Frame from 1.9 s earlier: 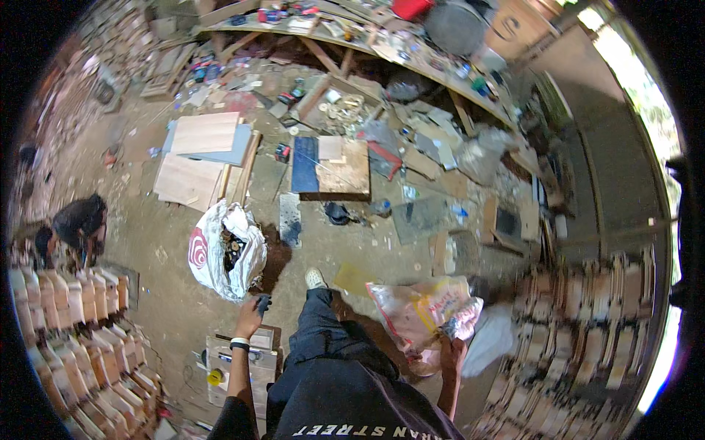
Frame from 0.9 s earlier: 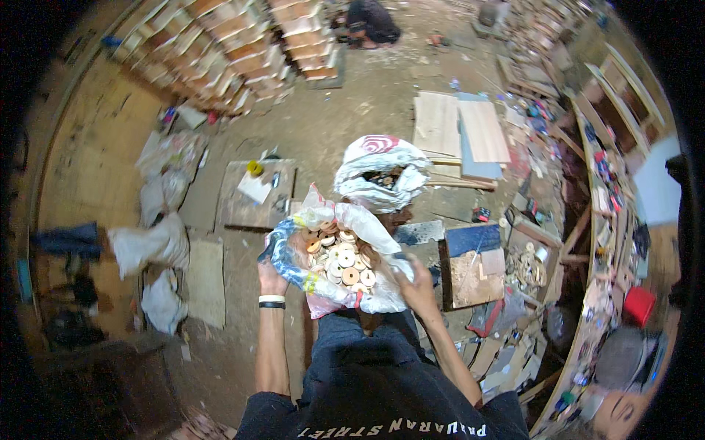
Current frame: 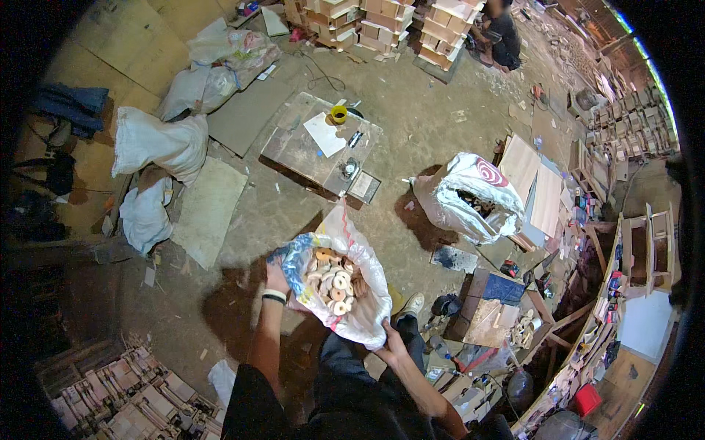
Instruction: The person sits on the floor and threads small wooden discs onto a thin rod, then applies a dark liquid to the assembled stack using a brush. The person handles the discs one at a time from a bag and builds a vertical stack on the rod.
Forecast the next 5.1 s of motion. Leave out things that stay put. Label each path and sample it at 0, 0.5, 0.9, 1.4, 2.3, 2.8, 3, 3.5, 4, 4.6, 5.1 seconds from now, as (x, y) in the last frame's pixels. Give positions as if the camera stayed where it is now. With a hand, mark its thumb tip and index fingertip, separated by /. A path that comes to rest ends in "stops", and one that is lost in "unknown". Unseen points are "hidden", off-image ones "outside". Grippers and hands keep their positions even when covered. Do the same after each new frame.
printed plastic sack of wooden discs: (334, 282) (340, 240) (340, 240) (340, 240) (340, 240) (315, 232) (323, 232) (328, 235) (306, 233) (315, 250) (304, 239)
left hand: (278, 250)/(293, 246) (289, 281)/(279, 275) (325, 326)/(316, 331) (342, 324)/(338, 321) (368, 272)/(360, 270) (303, 255)/(303, 257) (305, 255)/(306, 256) (318, 259)/(310, 253) (252, 258)/(252, 250) (286, 281)/(289, 277) (268, 270)/(269, 261)
right hand: (384, 319)/(372, 318) (409, 324)/(413, 328) (413, 366)/(420, 376) (417, 366)/(421, 372) (441, 334)/(444, 338) (440, 290)/(443, 288) (433, 270)/(435, 266) (353, 229)/(361, 220) (355, 196)/(347, 193) (351, 233)/(365, 238) (345, 230)/(333, 227)

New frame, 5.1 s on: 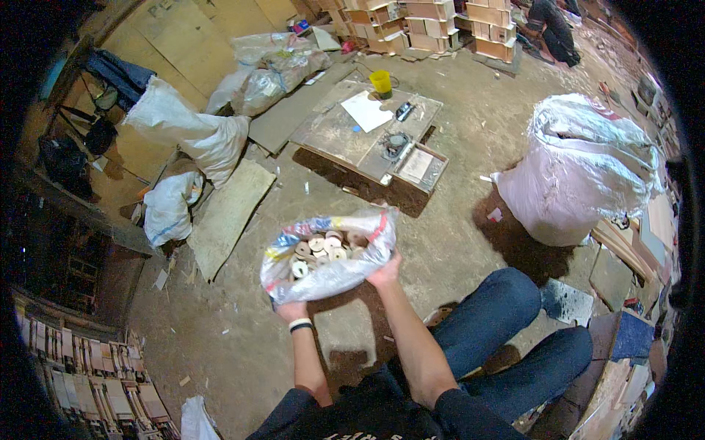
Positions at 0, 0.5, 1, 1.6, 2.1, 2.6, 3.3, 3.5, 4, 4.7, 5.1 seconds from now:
printed plastic sack of wooden discs: (328, 255) (335, 264) (338, 263) (331, 246) (343, 266) (341, 251) (349, 270) (335, 259) (351, 257) (356, 250) (356, 250)
left hand: (267, 291)/(273, 279) (287, 281)/(285, 283) (262, 278)/(277, 274) (293, 271)/(284, 264) (299, 301)/(305, 294) (299, 278)/(291, 270) (295, 260)/(298, 258) (265, 259)/(272, 258) (291, 251)/(283, 249) (333, 232)/(331, 222) (345, 252)/(346, 247)
right hand: (392, 241)/(372, 233) (376, 240)/(387, 231) (392, 211)/(384, 218) (393, 219)/(377, 211) (395, 238)/(412, 243) (399, 223)/(386, 217) (387, 242)/(394, 241) (376, 215)/(370, 216) (384, 223)/(402, 220) (453, 196)/(466, 196) (633, 352)/(634, 351)

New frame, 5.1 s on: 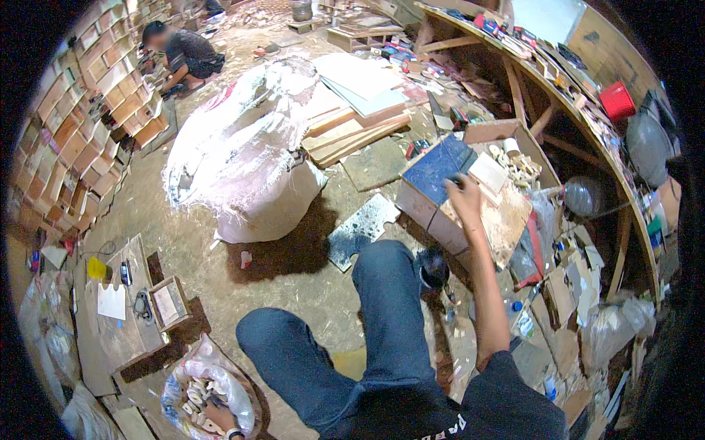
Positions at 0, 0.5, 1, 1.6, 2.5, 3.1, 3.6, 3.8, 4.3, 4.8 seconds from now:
long thin rod: hidden hidden hidden hidden (292, 364) (301, 377) (310, 371) (298, 357) (300, 367) (295, 363)
stack of wooden discs: hidden hidden hidden hidden (174, 402) (153, 406) (182, 399) (178, 394) (161, 406) (176, 420)
left hand: (215, 402)/(212, 398) (229, 402)/(214, 400) (225, 403)/(214, 392) (202, 386)/(191, 387) (175, 415)/(164, 402) (152, 410)/(144, 397) (188, 407)/(168, 387) (189, 402)/(163, 380) (170, 416)/(153, 386) outside/(146, 377)
right hand: (447, 181)/(447, 177) (475, 188)/(479, 181) (498, 180)/(496, 167) (488, 218)/(484, 207) (408, 361)/(388, 359) (434, 352)/(431, 352) (460, 323)/(446, 324) (453, 315)/(441, 314) (442, 330)/(437, 328) (401, 380)/(392, 373)

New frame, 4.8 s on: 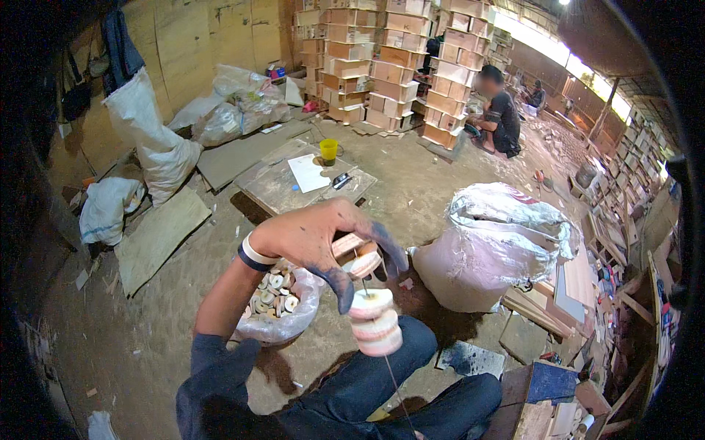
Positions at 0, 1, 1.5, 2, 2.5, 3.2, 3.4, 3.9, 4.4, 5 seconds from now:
long thin rod: (390, 368) (396, 328) (449, 256) (502, 258) (444, 262) (426, 266) (427, 264) (429, 257) (424, 251) (424, 251)
stack of wooden discs: (369, 302) (439, 410) (497, 301) (507, 306) hidden hidden hidden hidden hidden hidden
stack of wooden discs: hidden hidden hidden hidden hidden hidden hidden hidden (290, 304) (276, 281)
left hand: (343, 316)/(391, 264) (342, 178)/(372, 181) (290, 144)/(297, 107) (506, 173)/(506, 177) (421, 195)/(427, 193) (285, 305)/(281, 294) (275, 304)/(271, 296) (289, 310)/(291, 296) (293, 309)/(290, 297) (282, 281)/(274, 275)
right hand: outside outside/(446, 418) (519, 339)/(519, 309) (517, 320)/(519, 299) (471, 318)/(467, 302) (465, 330)/(454, 308) stops

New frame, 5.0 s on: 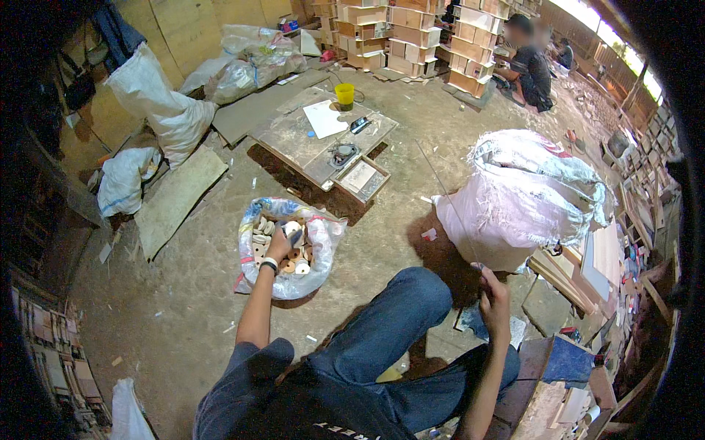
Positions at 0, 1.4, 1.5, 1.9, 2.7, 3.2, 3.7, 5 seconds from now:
long thin rod: (445, 198) (368, 261) (370, 263) (372, 264) (414, 220) (432, 213) (422, 218) (432, 217)
stack of wooden discs: (292, 231) (308, 196) (308, 194) (295, 199) (346, 140) (364, 140) (374, 153) (399, 157)
left hand: (298, 231)/(290, 224) (284, 191)/(307, 182) (278, 191)/(304, 176) (264, 196)/(287, 180) (320, 135)/(319, 111) (340, 137)/(354, 119) (347, 151)/(356, 130) (379, 148)/(385, 128)
right hand: (483, 291)/(477, 267) (438, 335)/(419, 300) (439, 334)/(422, 301) (438, 333)/(422, 302) (461, 306)/(455, 268) (474, 294)/(468, 261) (460, 299)/(454, 261) (465, 288)/(460, 257)

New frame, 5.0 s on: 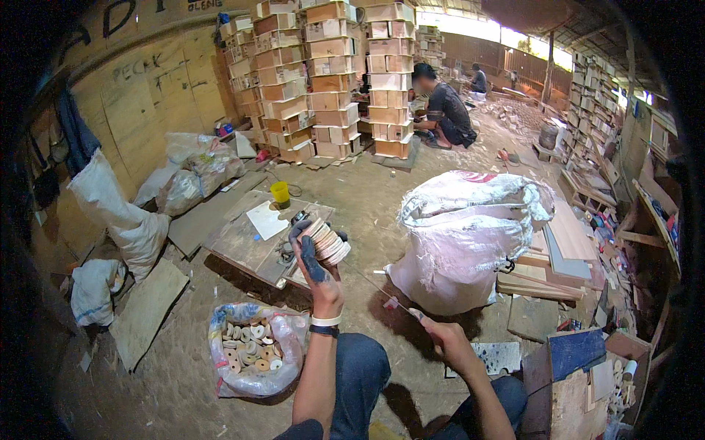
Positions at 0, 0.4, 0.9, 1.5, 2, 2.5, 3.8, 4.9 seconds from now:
long thin rod: (378, 286) (407, 280) (413, 286) (432, 237) (421, 251) (403, 250) (331, 309) (359, 301)
stack of wooden discs: (326, 242) (391, 251) hidden hidden hidden hidden hidden hidden
stack of wooden discs: hidden hidden hidden hidden hidden hidden (263, 282) (322, 284)
left hand: (305, 238)/(308, 219) (363, 240)/(374, 222) (396, 246)/(400, 240) (253, 340)/(249, 339) (259, 357)/(252, 348) (256, 358)/(252, 348) (264, 284)/(270, 261) (302, 258)/(322, 253)
right hand: (432, 338)/(415, 313) (434, 322)/(427, 302) (447, 324)/(443, 315) (459, 317)/(456, 307) (450, 328)/(447, 316) (450, 330)/(444, 326) (407, 346)/(378, 326) (410, 336)/(394, 317)

